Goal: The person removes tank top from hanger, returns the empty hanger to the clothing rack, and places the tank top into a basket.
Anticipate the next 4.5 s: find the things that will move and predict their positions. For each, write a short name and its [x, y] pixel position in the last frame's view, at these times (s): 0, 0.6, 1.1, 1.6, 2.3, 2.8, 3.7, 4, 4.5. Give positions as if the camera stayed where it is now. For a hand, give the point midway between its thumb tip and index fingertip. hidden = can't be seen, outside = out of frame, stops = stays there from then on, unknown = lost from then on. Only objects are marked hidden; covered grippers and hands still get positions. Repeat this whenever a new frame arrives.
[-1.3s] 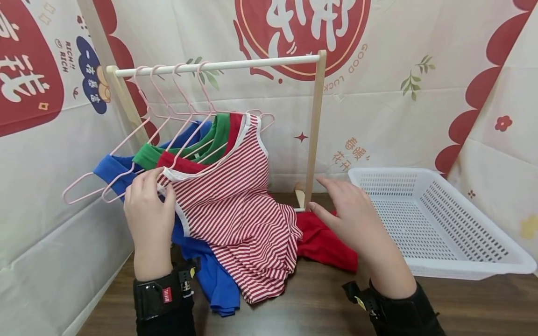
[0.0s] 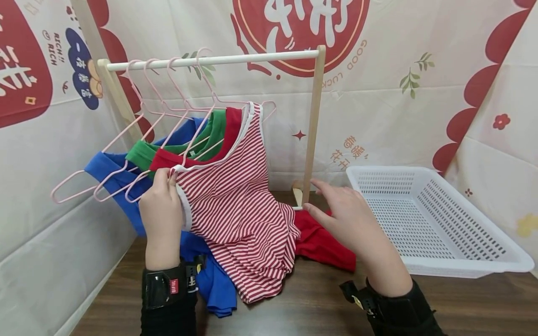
red and white striped tank top: [240, 211] [238, 208] [239, 206] [243, 205] [255, 214] [258, 226] [262, 241] [262, 241] [263, 235]
pink wire hanger: [212, 133] [209, 127] [210, 127] [227, 128] [266, 152] [280, 171] [322, 189] [325, 187] [328, 183]
left hand: [182, 173] [169, 171] [162, 173] [172, 172] [197, 180] [200, 184] [236, 193] [237, 192] [223, 182]
right hand: [316, 194] [317, 193] [323, 188] [330, 181] [346, 169] [353, 169] [347, 174] [348, 173] [356, 170]

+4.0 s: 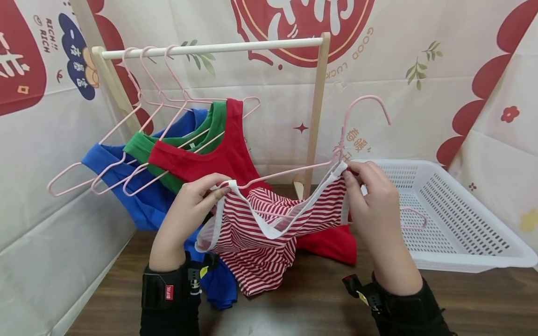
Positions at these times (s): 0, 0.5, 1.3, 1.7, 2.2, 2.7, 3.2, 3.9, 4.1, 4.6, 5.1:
red and white striped tank top: [264, 237] [265, 231] [266, 226] [266, 227] [268, 234] stops
pink wire hanger: [328, 182] [331, 178] [335, 176] [332, 176] [327, 185] [323, 190] [312, 185] [287, 173] [279, 172] [265, 170] [263, 169]
left hand: [238, 186] [224, 176] [210, 171] [215, 171] [233, 181] [240, 198] [221, 192] [194, 184] [189, 184] [175, 183] [174, 183]
right hand: [352, 168] [361, 165] [367, 164] [360, 166] [350, 169] [345, 172] [343, 172] [345, 171] [345, 171] [346, 173] [350, 172]

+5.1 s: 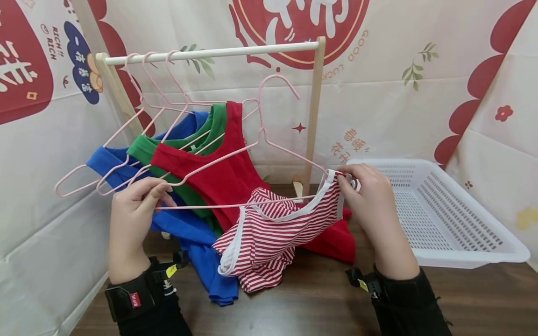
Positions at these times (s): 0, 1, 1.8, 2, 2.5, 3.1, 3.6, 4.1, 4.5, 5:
pink wire hanger: [262, 170] [260, 172] [231, 157] [225, 145] [246, 132] [267, 115] [278, 114] [283, 120] [283, 119] [289, 117]
left hand: [176, 185] [175, 191] [160, 188] [163, 184] [190, 165] [220, 147] [234, 143] [238, 147] [238, 148] [229, 150]
right hand: [347, 172] [354, 177] [348, 190] [342, 194] [326, 201] [317, 204] [310, 206] stops

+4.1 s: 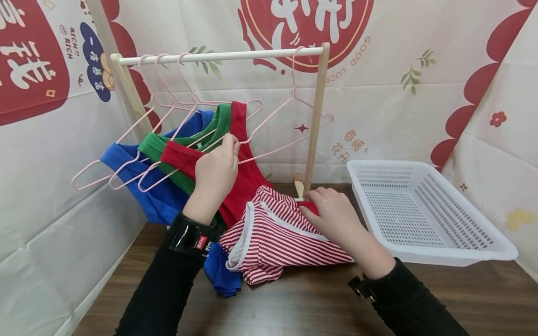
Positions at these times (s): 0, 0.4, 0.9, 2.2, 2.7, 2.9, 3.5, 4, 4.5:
red and white striped tank top: [277, 238] [277, 238] [277, 238] [276, 238] [277, 240] [278, 240] [284, 242] [286, 228] [295, 203]
left hand: [245, 147] [245, 148] [236, 150] [248, 205] [256, 211] [259, 212] [259, 214] [261, 212] [265, 204]
right hand: [311, 205] [311, 204] [308, 206] [292, 223] [291, 228] [294, 231] [306, 232] [318, 198] [338, 164]

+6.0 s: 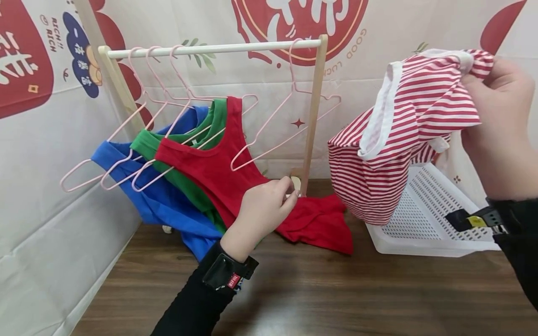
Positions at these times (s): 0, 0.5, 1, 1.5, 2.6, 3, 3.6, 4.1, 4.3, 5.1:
red and white striped tank top: hidden hidden [426, 168] [424, 191] [415, 213] [407, 217] [400, 215] [407, 212] [409, 211] [416, 217]
left hand: [303, 194] [301, 197] [299, 198] [297, 198] [295, 200] [292, 200] [290, 202] [285, 202] [282, 205] [263, 197]

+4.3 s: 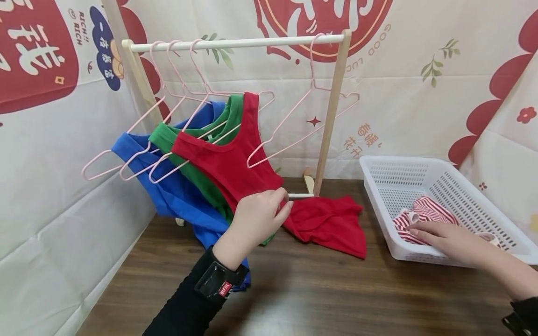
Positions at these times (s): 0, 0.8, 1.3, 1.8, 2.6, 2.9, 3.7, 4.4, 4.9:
red and white striped tank top: [430, 218] [439, 226] stops
red tank top: [254, 182] [254, 182] [254, 182] [254, 182] [254, 182] [254, 182] [265, 183] [270, 180] [269, 179]
pink wire hanger: [209, 120] [209, 120] [209, 120] [209, 120] [209, 120] [209, 120] [218, 123] [227, 114] [218, 112]
left hand: [296, 205] [277, 196] [262, 180] [246, 172] [201, 160] [188, 155] [189, 164] [202, 162] [186, 161]
right hand: [418, 231] [379, 203] [343, 184] [332, 182] [329, 188] [332, 189] [324, 195] stops

